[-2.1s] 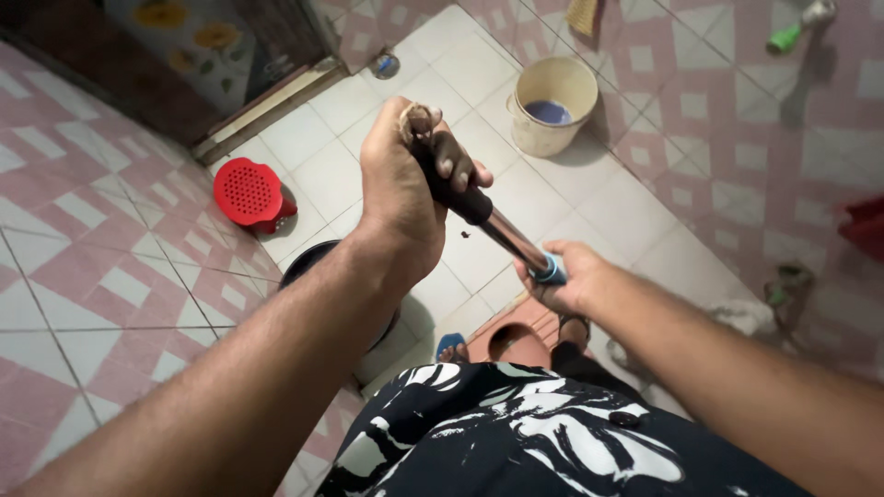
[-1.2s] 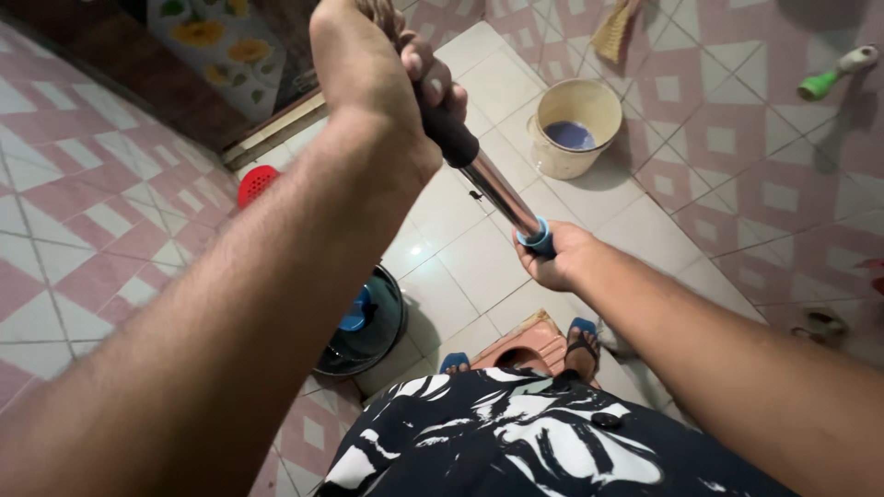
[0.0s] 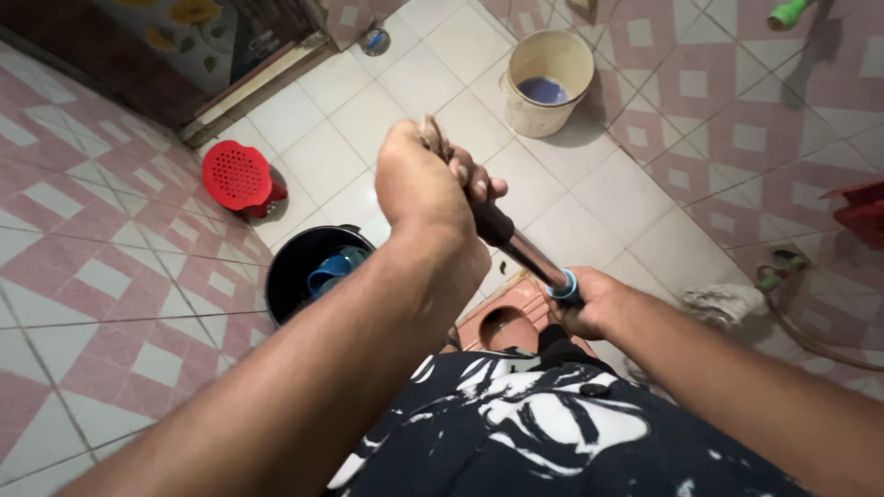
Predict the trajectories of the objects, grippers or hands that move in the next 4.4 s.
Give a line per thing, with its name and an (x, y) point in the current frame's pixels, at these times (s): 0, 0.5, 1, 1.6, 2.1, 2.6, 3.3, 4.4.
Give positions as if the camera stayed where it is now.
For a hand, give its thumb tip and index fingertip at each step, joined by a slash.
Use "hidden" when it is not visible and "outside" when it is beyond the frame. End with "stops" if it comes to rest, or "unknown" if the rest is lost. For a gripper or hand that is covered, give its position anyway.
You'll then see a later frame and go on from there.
mop with metal handle, blue sleeve and grey head: (565, 289) (553, 240) (560, 205) (602, 256) (620, 258) (606, 303) (573, 299) (538, 200)
left hand: (427, 126)/(442, 148) (398, 26)/(422, 57) outside (528, 20)/(548, 45) outside (495, 78)/(503, 98) (438, 142)/(455, 159) outside/(387, 19)
right hand: (553, 274)/(554, 282) (540, 219)/(541, 227) (552, 188)/(547, 187) (602, 242)/(594, 238) (623, 242)/(612, 233) (606, 284)/(600, 282) (561, 280)/(561, 287) (527, 179)/(526, 185)

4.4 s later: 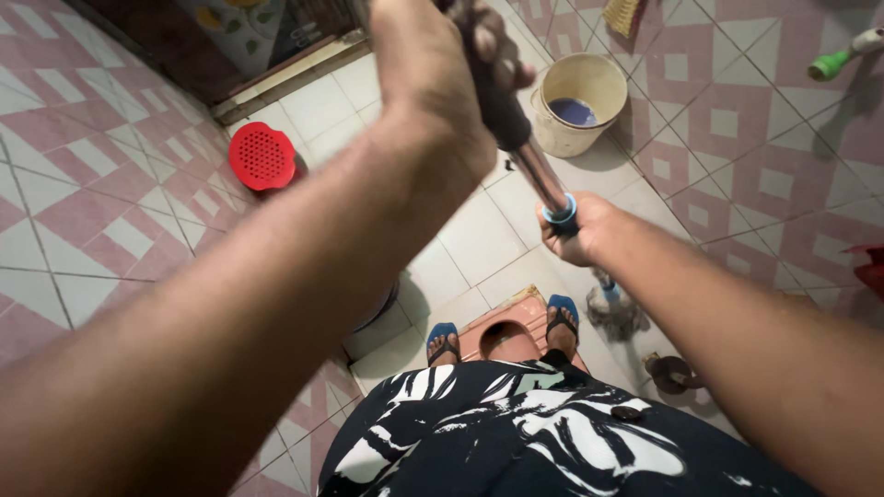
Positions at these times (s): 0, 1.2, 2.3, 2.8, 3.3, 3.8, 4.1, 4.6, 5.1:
mop with metal handle, blue sleeve and grey head: (561, 215) (534, 314) (708, 292) (576, 303) (579, 301) (605, 304) (551, 307) (627, 291) (489, 327)
left hand: outside/(451, 26) (362, 407)/(389, 385) (588, 334)/(572, 345) (430, 356)/(398, 354) (480, 338)/(465, 323) (488, 377)/(449, 378) (432, 398)/(395, 404) (558, 382)/(524, 372) (377, 397)/(342, 422)
right hand: (549, 196)/(547, 201) (509, 306)/(501, 308) (653, 296)/(640, 312) (536, 297)/(522, 324) (560, 279)/(554, 306) (542, 305)/(529, 323) (490, 314)/(483, 335) (572, 290)/(576, 310) (473, 306)/(457, 322)

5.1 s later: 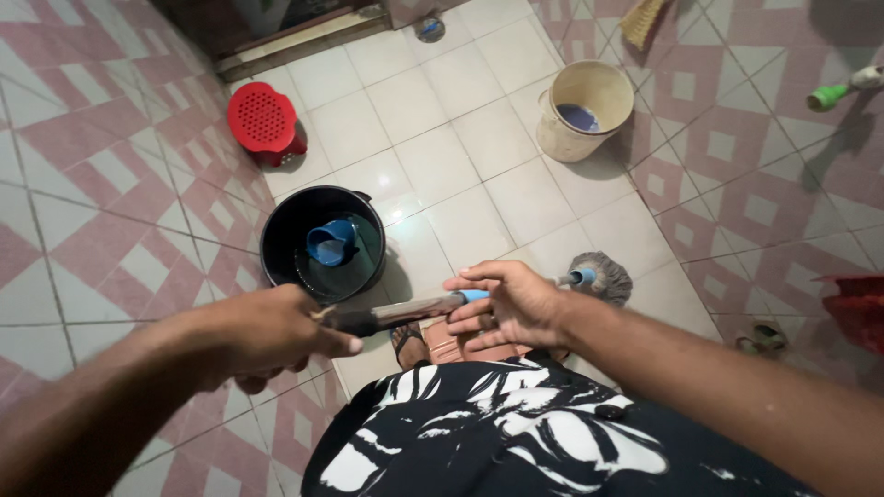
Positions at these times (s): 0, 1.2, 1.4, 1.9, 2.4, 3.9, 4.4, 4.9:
mop with metal handle, blue sleeve and grey head: (475, 295) (527, 276) (466, 310) (538, 259) (545, 242) (515, 245) (406, 315) (472, 235)
left hand: (356, 345)/(317, 367) (412, 355)/(391, 377) (367, 396)/(342, 419) (473, 336)/(460, 352) (476, 330)/(454, 342) (439, 316)/(427, 328) (316, 473)/outside (455, 324)/(446, 342)
right hand: (462, 274)/(444, 291) (480, 282)/(472, 301) (450, 295)/(441, 312) (503, 258)/(494, 272) (520, 254)/(515, 265) (494, 264)/(503, 272) (435, 271)/(442, 293) (429, 275)/(438, 291)

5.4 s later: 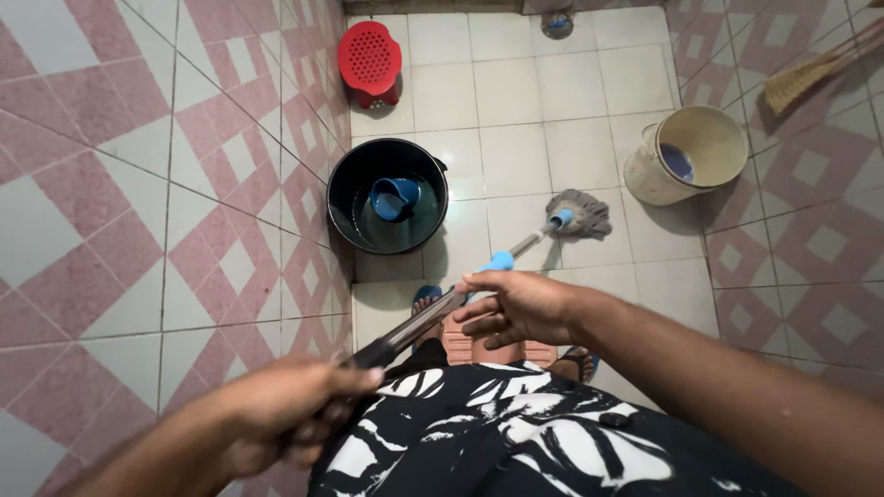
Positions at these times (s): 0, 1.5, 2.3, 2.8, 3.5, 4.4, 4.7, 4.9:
mop with metal handle, blue sleeve and grey head: (490, 268) (623, 250) (723, 344) (879, 464) outside (882, 188) (878, 187) outside
left hand: (380, 375)/(344, 395) (636, 322)/(596, 355) (717, 358)/(694, 373) (840, 466)/(835, 478) outside (866, 228)/(862, 247) (870, 243)/(870, 265) outside
right hand: (466, 274)/(457, 298) (645, 305)/(629, 320) (778, 455)/(747, 456) outside outside outside/(883, 257) outside outside

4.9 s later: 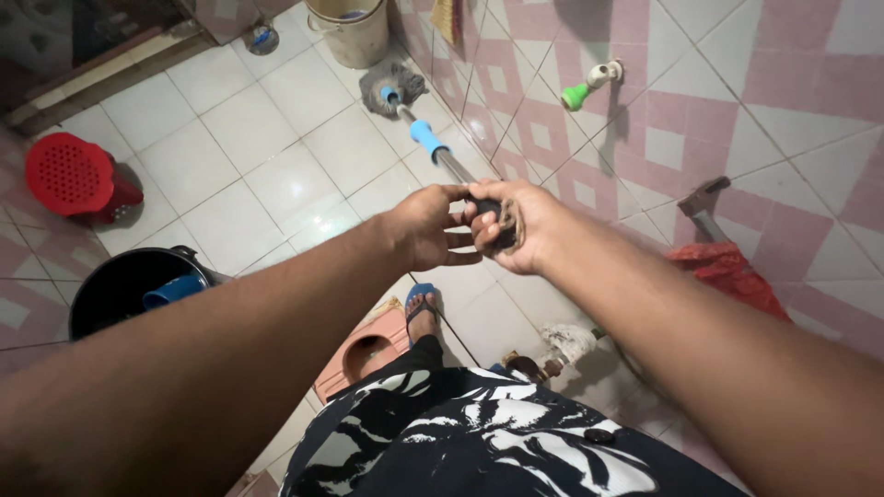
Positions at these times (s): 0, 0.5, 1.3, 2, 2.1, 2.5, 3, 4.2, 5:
mop with metal handle, blue sleeve and grey head: (428, 141) (526, 280) (523, 254) (419, 70) (421, 77) (481, 100) (518, 85) (395, 124) (427, 86)
left hand: (463, 189)/(477, 203) (568, 318)/(579, 329) (562, 285)/(561, 290) (461, 115)/(470, 129) (469, 121)/(479, 135) (563, 134)/(574, 161) (554, 120)/(562, 134) (430, 222)/(427, 231) (447, 193)/(437, 189)
right hand: (476, 188)/(485, 185) (611, 361)/(602, 356) (599, 333)/(599, 321) (464, 118)/(466, 120) (479, 127)/(479, 128) (629, 134)/(609, 152) (598, 121)/(594, 128) (435, 192)/(379, 160) (426, 175)/(418, 161)

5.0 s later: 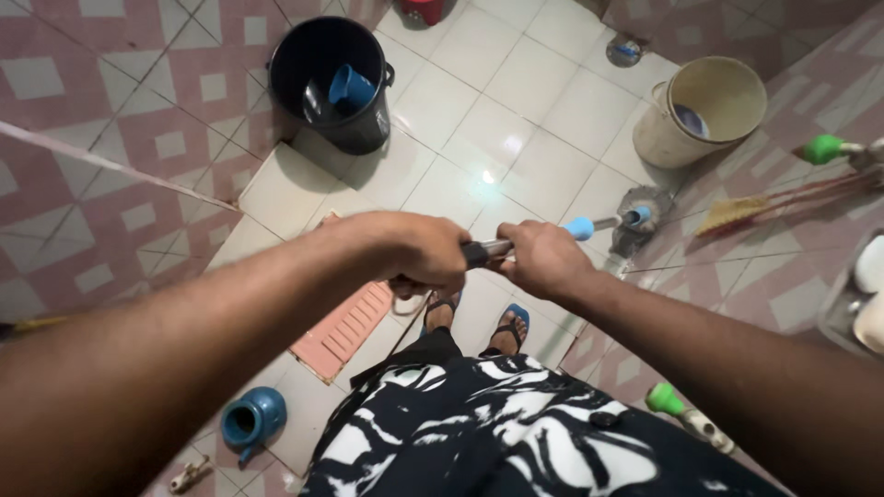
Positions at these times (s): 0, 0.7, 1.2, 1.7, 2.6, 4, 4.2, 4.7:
mop with metal handle, blue sleeve and grey head: (575, 231) (448, 305) (481, 290) (463, 293) (515, 282) (496, 299) (537, 276) (450, 310)
left hand: (448, 293)/(460, 281) (235, 408)/(263, 375) (328, 356)/(343, 342) (303, 381)/(313, 380) (400, 346)/(399, 341) (354, 378)/(351, 375) (437, 361)/(428, 360) (299, 422)/(297, 424)
right hand: (490, 265)/(506, 250) (353, 351)/(378, 334) (418, 324)/(440, 306) (407, 339)/(426, 314) (470, 319)/(480, 294) (437, 334)/(452, 302) (494, 317)/(501, 287) (407, 356)/(416, 318)

